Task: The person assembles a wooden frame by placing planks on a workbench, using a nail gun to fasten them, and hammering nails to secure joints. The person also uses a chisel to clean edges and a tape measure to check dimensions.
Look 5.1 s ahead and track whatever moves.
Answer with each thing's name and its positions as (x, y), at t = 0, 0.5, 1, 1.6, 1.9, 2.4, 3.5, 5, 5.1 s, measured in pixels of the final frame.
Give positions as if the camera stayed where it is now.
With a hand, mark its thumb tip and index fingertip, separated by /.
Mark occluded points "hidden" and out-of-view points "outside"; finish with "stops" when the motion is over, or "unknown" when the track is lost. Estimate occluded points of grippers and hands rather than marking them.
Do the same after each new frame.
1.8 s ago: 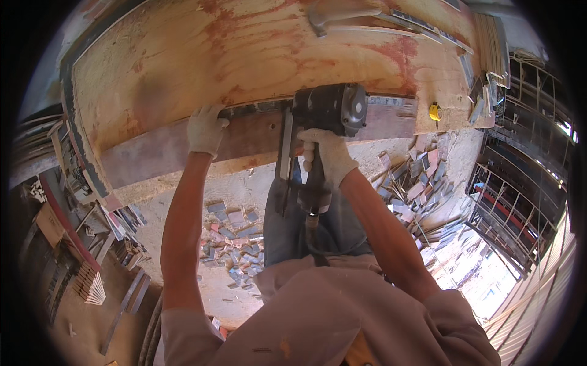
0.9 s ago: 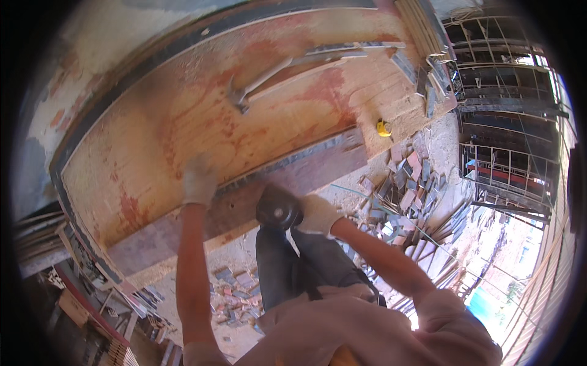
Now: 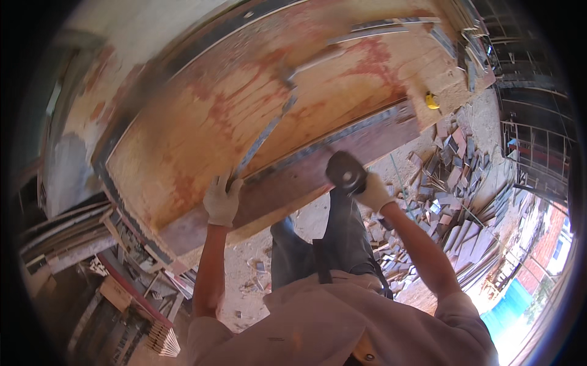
black pneumatic nail gun: (348, 174) (327, 171) (325, 178) (300, 204) (259, 207) (249, 210) (205, 238) (362, 207) (394, 173)
thin wooden strip: (260, 141) (216, 209) (212, 203) (210, 202) (212, 201) (213, 201) (198, 205) (216, 197) (216, 197)
left hand: (239, 181)/(232, 170) (208, 224)/(201, 214) (208, 211)/(203, 201) (208, 209)/(205, 200) (210, 210)/(206, 201) (212, 209)/(208, 201) (186, 219)/(185, 213) (258, 186)/(243, 165) (262, 182)/(250, 162)
right hand: (348, 191)/(353, 180) (344, 177)/(346, 182) (342, 182)/(345, 186) (315, 202)/(316, 207) (273, 210)/(274, 214) (266, 211)/(266, 216) (224, 234)/(224, 237) (368, 219)/(373, 205) (404, 183)/(407, 173)

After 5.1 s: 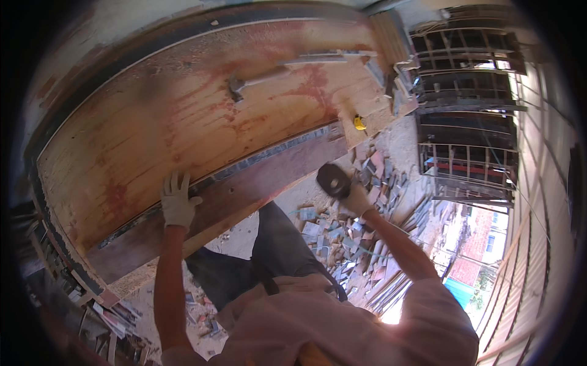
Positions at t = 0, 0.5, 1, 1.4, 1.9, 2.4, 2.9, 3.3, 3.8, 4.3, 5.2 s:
black pneumatic nail gun: (335, 182) (351, 80) (343, 89) stops
long reddish-brown plank: (225, 195) (239, 192) (253, 176) (252, 178) (213, 186) stops
claw hammer: (251, 82) (251, 82) (251, 82) (251, 82) (258, 88) (264, 94) (234, 245) (221, 232) (220, 223) (173, 265) (160, 255)
left hand: (198, 196)/(187, 173) (161, 227)/(160, 199) (184, 233)/(178, 206) (281, 212)/(268, 186) (278, 200)/(260, 182) (221, 235)/(202, 220) (191, 249)/(176, 233) (192, 245)/(180, 227) (187, 248)/(176, 230) (161, 267)/(145, 251) (136, 276)/(118, 265)
right hand: (339, 194)/(342, 186) (349, 85)/(351, 76) (344, 129)/(348, 130) (340, 123)/(341, 116) (291, 67)/(287, 53) (304, 115)/(303, 104) (232, 252)/(238, 241) (218, 246)/(217, 229) (222, 239)/(214, 220) (176, 274)/(177, 259) (165, 268)/(166, 254)

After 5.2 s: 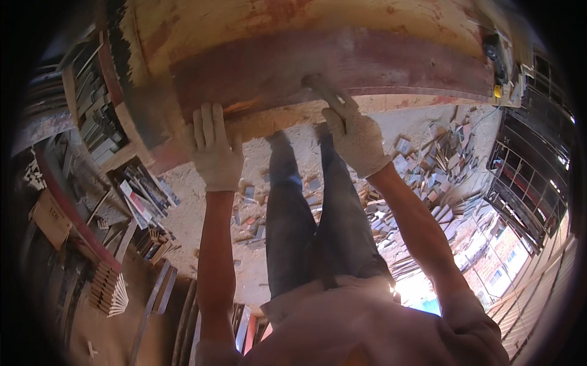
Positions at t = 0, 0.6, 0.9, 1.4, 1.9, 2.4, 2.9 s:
claw hammer: (332, 96) (336, 107) (257, 124) (424, 96) (378, 100) (399, 97) (463, 102)
left hand: (237, 131)/(216, 104) (233, 134)/(214, 103) (228, 134)/(215, 102) (231, 140)/(236, 103) (234, 139)/(237, 102) (232, 135)/(229, 102) (337, 114)/(337, 83)
right hand: (323, 119)/(330, 102) (325, 129)/(331, 117) (268, 136)/(274, 127) (395, 117)/(401, 101) (378, 111)/(381, 95) (397, 107)/(401, 100) (458, 102)/(455, 108)

